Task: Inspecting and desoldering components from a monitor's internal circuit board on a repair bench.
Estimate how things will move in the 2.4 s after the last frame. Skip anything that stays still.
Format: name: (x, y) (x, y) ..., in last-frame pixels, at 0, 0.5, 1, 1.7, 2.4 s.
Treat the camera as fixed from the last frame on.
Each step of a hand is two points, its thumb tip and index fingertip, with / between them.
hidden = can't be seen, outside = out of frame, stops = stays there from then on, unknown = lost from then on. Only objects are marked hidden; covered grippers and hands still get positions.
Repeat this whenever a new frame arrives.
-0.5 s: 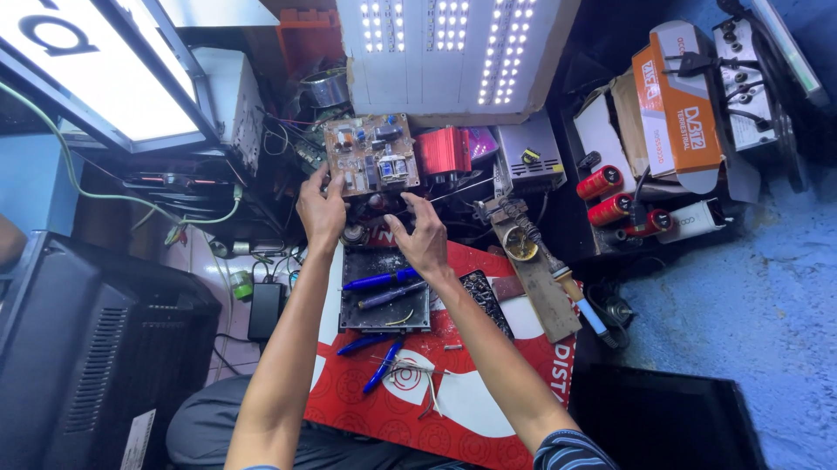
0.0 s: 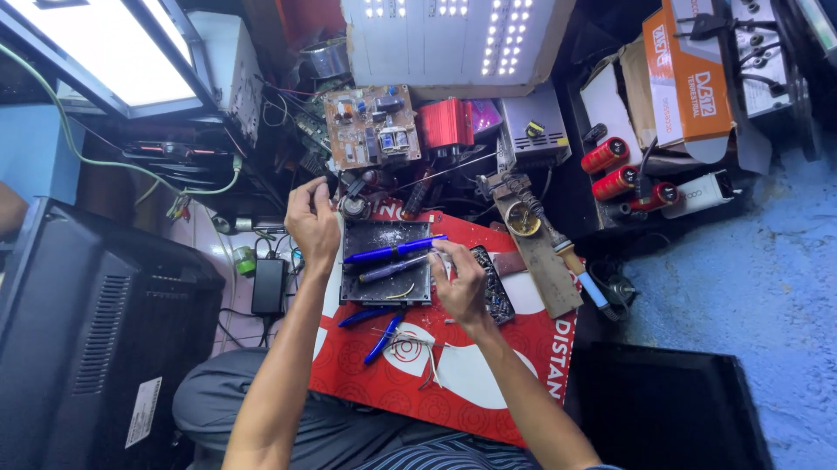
blue and grey pen-shaped tools: (391, 258) (391, 258) (410, 257) (418, 263) (442, 354)
left hand: (319, 184)/(324, 180) (390, 278)/(385, 275) (398, 269)/(390, 245) (399, 271)/(398, 259) (421, 348)/(429, 338)
right hand: (429, 255)/(431, 245) (478, 317)/(480, 310) (468, 334)/(469, 328) (469, 334)/(471, 326) (492, 326)/(497, 317)

